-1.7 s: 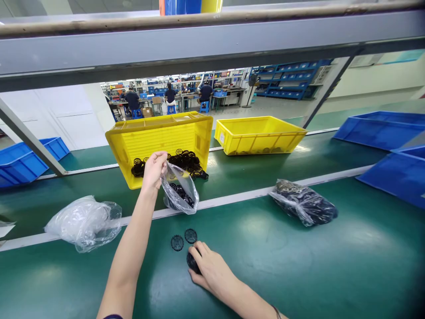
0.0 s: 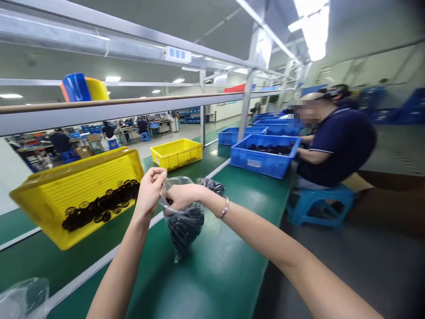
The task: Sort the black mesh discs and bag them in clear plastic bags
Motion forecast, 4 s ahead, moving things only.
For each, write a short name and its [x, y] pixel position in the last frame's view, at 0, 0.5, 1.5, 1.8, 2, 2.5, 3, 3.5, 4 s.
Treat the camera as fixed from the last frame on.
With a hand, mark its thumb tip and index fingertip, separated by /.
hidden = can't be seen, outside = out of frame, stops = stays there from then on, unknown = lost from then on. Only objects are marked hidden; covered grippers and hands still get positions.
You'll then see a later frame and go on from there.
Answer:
clear plastic bag of black discs: [183, 222] [198, 227] [226, 240] [219, 243] [203, 256] [206, 258] [206, 246] [208, 251] [203, 250]
left hand: [170, 171]/[166, 173] [188, 176]/[181, 175] [179, 199]/[176, 200] [183, 206]/[180, 207] [193, 215]/[192, 211] [201, 234]/[205, 229] [197, 217]/[200, 213] [197, 219]/[200, 231] [203, 223]/[200, 229]
right hand: [166, 211]/[171, 207] [220, 210]/[221, 211] [231, 179]/[235, 191] [209, 202]/[196, 191] [191, 228]/[182, 221] [186, 225]/[177, 216] [206, 212]/[195, 202] [213, 219]/[197, 206] [207, 215]/[196, 222]

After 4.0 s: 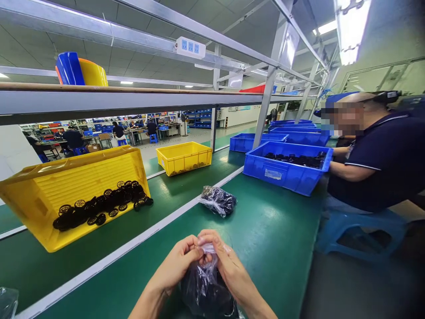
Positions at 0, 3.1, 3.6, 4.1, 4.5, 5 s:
clear plastic bag of black discs: [206, 288] hidden hidden hidden [234, 200] [234, 200]
left hand: [208, 249]/[204, 255] [93, 206]/[91, 206] [121, 189]/[120, 187] [143, 197]/[142, 195] [157, 239]/[158, 224] [191, 301]/[191, 286]

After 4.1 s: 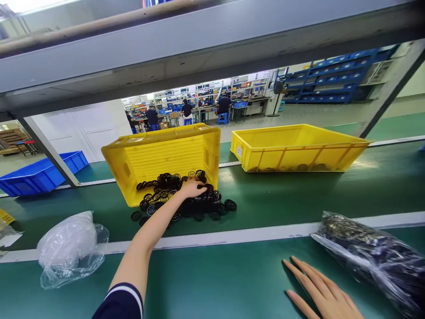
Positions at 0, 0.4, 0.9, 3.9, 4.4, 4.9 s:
black mesh disc: hidden hidden hidden hidden [167, 242] [154, 304]
left hand: [207, 189]/[205, 186] [225, 261]/[226, 238] outside unknown
right hand: [289, 292]/[283, 262] [280, 268]/[275, 256] [229, 207]/[231, 201] [189, 270]/[188, 272] [181, 241]/[181, 243] [191, 233]/[189, 228]

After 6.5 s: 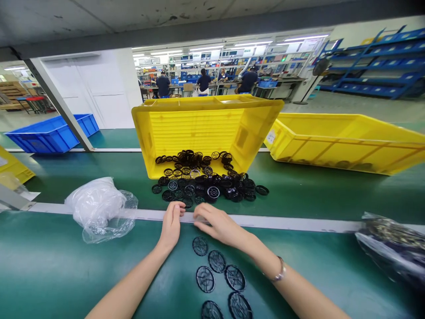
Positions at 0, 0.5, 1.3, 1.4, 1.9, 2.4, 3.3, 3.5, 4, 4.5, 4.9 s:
black mesh disc: hidden [183, 203] [182, 306] stops
black mesh disc: hidden hidden hidden [195, 208] [168, 294] stops
black mesh disc: hidden hidden hidden hidden [176, 205] [180, 218] [159, 287] stops
black mesh disc: hidden hidden hidden hidden hidden hidden [170, 206] [177, 242] [166, 287] stops
black mesh disc: hidden hidden hidden hidden hidden hidden hidden [189, 204] [190, 206] [183, 237] [167, 284]
left hand: [177, 205]/[184, 207] [168, 201]/[177, 203] [167, 200]/[175, 202] [167, 200]/[175, 202] [162, 201]/[168, 200] [159, 201]/[164, 199] [159, 201]/[164, 198] [159, 201]/[164, 198] [158, 201]/[164, 198] [158, 200]/[164, 198] [153, 200]/[159, 198]
right hand: [196, 224]/[193, 221] [188, 209]/[187, 206] [202, 206]/[195, 200] [200, 209]/[194, 205] [191, 223]/[189, 224] [182, 213]/[179, 214] [184, 203]/[181, 204] [192, 231]/[191, 232] [191, 211]/[188, 206] [188, 232]/[184, 231] [180, 242]/[174, 246]

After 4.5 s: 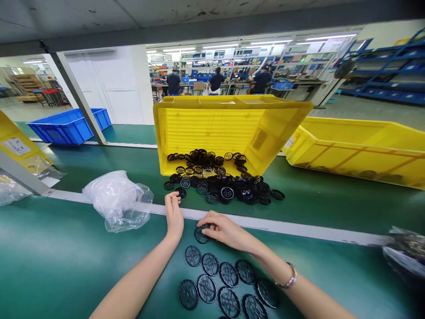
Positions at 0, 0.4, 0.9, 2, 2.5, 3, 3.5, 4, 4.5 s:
black mesh disc: [202, 234] [196, 284] stops
black mesh disc: hidden hidden [179, 192] [181, 258] stops
black mesh disc: hidden hidden hidden [182, 224] [200, 263] stops
black mesh disc: hidden hidden hidden hidden [211, 201] [214, 238] [219, 283] stops
left hand: [173, 196]/[178, 195] [168, 196]/[174, 194] [162, 194]/[167, 193] [163, 194]/[170, 194] [164, 194]/[172, 194] [186, 195]/[192, 203] [217, 236]/[230, 251] [218, 242]/[232, 252] [203, 205]/[215, 215]
right hand: [203, 229]/[198, 228] [196, 238]/[189, 242] [181, 198]/[179, 192] [192, 230]/[190, 221] [211, 201]/[209, 199] [213, 225]/[212, 229] [227, 234]/[227, 246] [237, 194]/[230, 192] [229, 247]/[221, 241]

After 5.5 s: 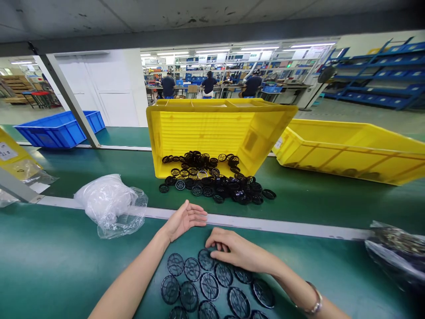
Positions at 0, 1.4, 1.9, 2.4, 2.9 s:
black mesh disc: hidden [221, 251] [223, 273] stops
black mesh disc: hidden hidden [211, 194] [210, 226] [212, 250]
left hand: [189, 199]/[203, 210] [202, 217]/[215, 223] [211, 238]/[226, 243] [184, 195]/[194, 202] [185, 196]/[195, 205]
right hand: [211, 248]/[208, 247] [223, 244]/[220, 243] [210, 198]/[209, 193] [211, 236]/[211, 226] [206, 196]/[207, 192]

